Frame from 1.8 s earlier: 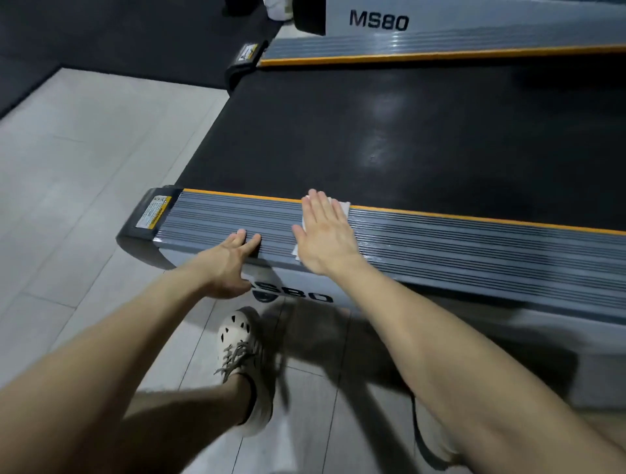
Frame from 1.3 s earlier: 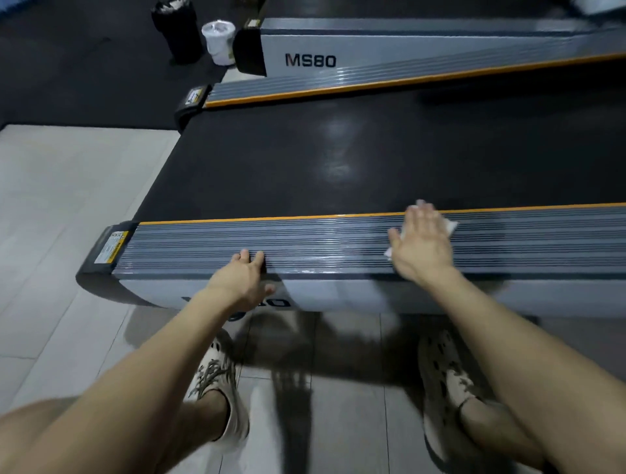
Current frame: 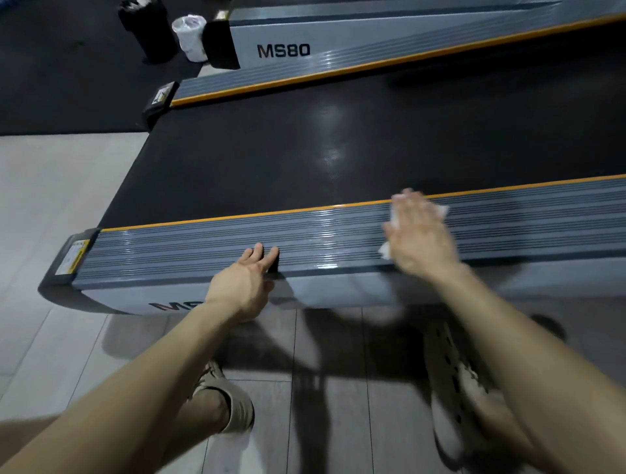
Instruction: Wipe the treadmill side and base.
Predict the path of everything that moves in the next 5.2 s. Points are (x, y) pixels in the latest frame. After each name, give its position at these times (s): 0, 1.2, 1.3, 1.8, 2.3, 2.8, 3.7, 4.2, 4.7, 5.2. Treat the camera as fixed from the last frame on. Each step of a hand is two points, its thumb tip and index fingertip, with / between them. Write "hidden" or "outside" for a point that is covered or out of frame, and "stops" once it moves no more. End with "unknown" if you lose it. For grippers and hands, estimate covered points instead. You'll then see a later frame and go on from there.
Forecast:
white cleaning wipe: (411, 227) (318, 250) (390, 239) (401, 226) (582, 212) (593, 216) outside outside outside (547, 226)
left hand: (270, 275)/(276, 240) (284, 286)/(273, 245) (286, 268)/(274, 252) (362, 229)/(359, 212) (364, 232)/(363, 214) (438, 218)/(421, 205) (492, 220)/(480, 201) (493, 220)/(480, 198) (494, 219)/(481, 200) (504, 220)/(489, 199)
right hand: (390, 224)/(406, 203) (300, 256)/(301, 229) (375, 240)/(373, 216) (388, 230)/(384, 205) (559, 203)/(563, 192) (580, 207)/(579, 178) outside outside outside (538, 227)/(528, 197)

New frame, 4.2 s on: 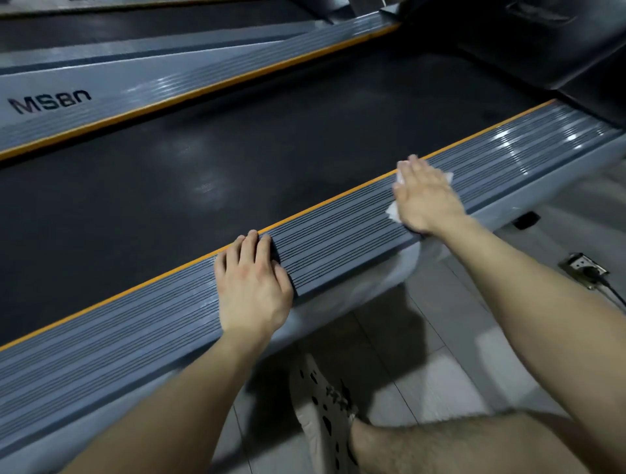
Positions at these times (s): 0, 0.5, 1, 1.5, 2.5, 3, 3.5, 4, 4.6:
white cleaning wipe: (416, 193) (425, 198) (322, 249) (444, 197) (431, 195) (476, 157) (480, 156) (471, 163) (430, 206)
left hand: (274, 260)/(262, 238) (274, 260)/(263, 240) (282, 258)/(270, 237) (361, 212)/(342, 199) (376, 212)/(357, 200) (371, 212)/(353, 194) (372, 212)/(351, 194) (371, 212)/(349, 195) (324, 239)/(312, 224)
right hand: (393, 187)/(405, 168) (405, 188)/(411, 165) (313, 254)/(301, 225) (427, 197)/(427, 170) (424, 207)/(409, 194) (454, 145)/(464, 129) (460, 149)/(456, 140) (454, 158)/(452, 138) (419, 209)/(406, 182)

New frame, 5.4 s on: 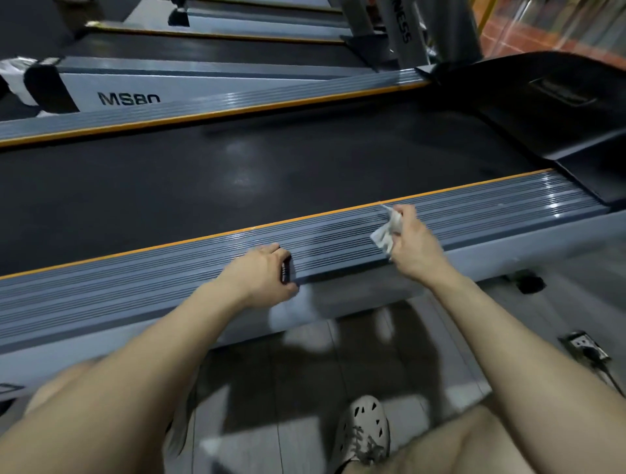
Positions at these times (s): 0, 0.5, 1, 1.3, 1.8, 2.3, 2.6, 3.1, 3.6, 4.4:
white cleaning wipe: (387, 233) (330, 292) (310, 309) (328, 247) (414, 243) (412, 221) (451, 227) (509, 218) (551, 194) (517, 190)
left hand: (293, 290)/(285, 261) (280, 295)/(287, 247) (279, 305)/(284, 251) (280, 308)/(283, 252) (308, 284)/(302, 264) (370, 226)/(363, 225) (415, 219)/(406, 213) (440, 214)/(425, 198) (442, 215)/(426, 207) (445, 215)/(433, 207)
right hand: (393, 237)/(390, 217) (343, 293)/(322, 287) (319, 314)/(314, 313) (340, 258)/(337, 254) (427, 242)/(421, 235) (412, 230)/(407, 216) (449, 242)/(444, 214) (509, 222)/(502, 195) (535, 188)/(545, 169) (504, 194)/(512, 168)

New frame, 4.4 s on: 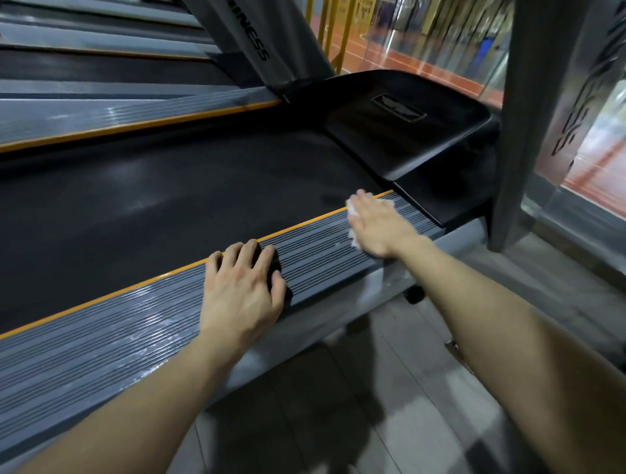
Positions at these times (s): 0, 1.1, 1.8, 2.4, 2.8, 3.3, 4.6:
white cleaning wipe: (362, 219) (374, 245) (379, 263) (374, 312) (392, 343) (467, 279) (472, 229)
left hand: (273, 270)/(264, 258) (272, 269)/(263, 253) (270, 267)/(265, 255) (272, 267)/(267, 255) (333, 283)/(340, 256) (409, 253)/(419, 232) (406, 243)/(417, 229)
right hand: (348, 225)/(354, 194) (368, 244)/(365, 225) (373, 274)/(411, 239) (387, 314)/(398, 328) (403, 330)/(404, 339) (476, 283)/(470, 286) (480, 231)/(483, 225)

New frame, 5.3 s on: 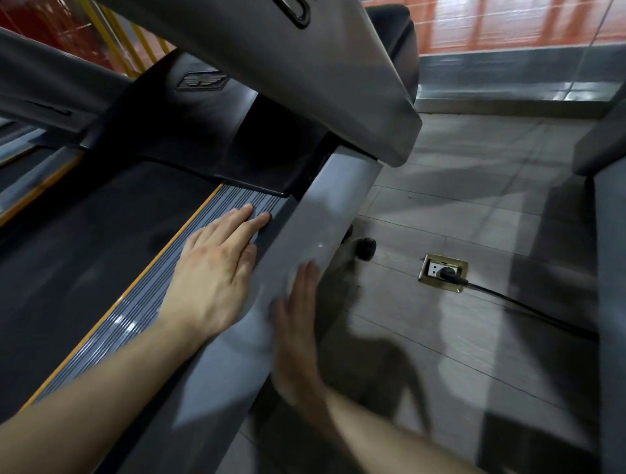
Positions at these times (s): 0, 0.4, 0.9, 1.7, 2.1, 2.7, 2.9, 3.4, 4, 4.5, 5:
white cleaning wipe: (293, 281) (321, 214) (351, 198) (306, 248) (274, 283) (250, 297) (188, 449) (258, 378) (276, 312) (193, 263) hidden
left hand: (250, 243)/(263, 214) (250, 243)/(264, 214) (251, 243)/(264, 213) (253, 243)/(264, 218) (159, 375)/(176, 318) (152, 368)/(183, 319) (149, 368)/(182, 320) (151, 367)/(185, 319) (163, 370)/(194, 323) outside/(16, 448) unknown
right hand: (275, 299)/(297, 263) (309, 227)/(329, 203) (349, 198)/(358, 192) (241, 333)/(269, 303) (271, 293)/(294, 264) (243, 314)/(267, 280) outside/(179, 448) (235, 389)/(266, 359) (295, 295)/(277, 295) (229, 246)/(187, 258) unknown

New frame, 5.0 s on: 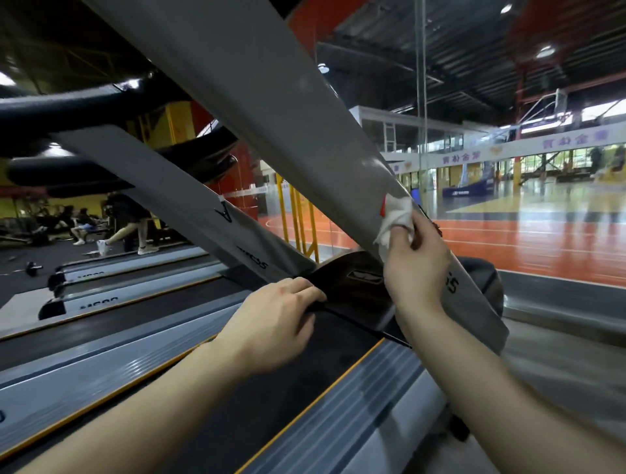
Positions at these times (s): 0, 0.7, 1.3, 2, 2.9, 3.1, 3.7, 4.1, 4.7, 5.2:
white cleaning wipe: (395, 223) (290, 101) outside outside outside (301, 51) (348, 153) (332, 146) (363, 178) (390, 206)
left hand: (312, 310)/(325, 293) (191, 209)/(209, 192) outside outside outside outside (156, 28)/outside (157, 22)/outside (165, 20)/outside (297, 84)/(300, 39)
right hand: (406, 223)/(396, 210) (273, 128)/(295, 79) outside outside outside (278, 44)/(312, 26) (318, 135)/(359, 127) (298, 164)/(336, 130) (340, 180)/(366, 161) (374, 214)/(389, 193)

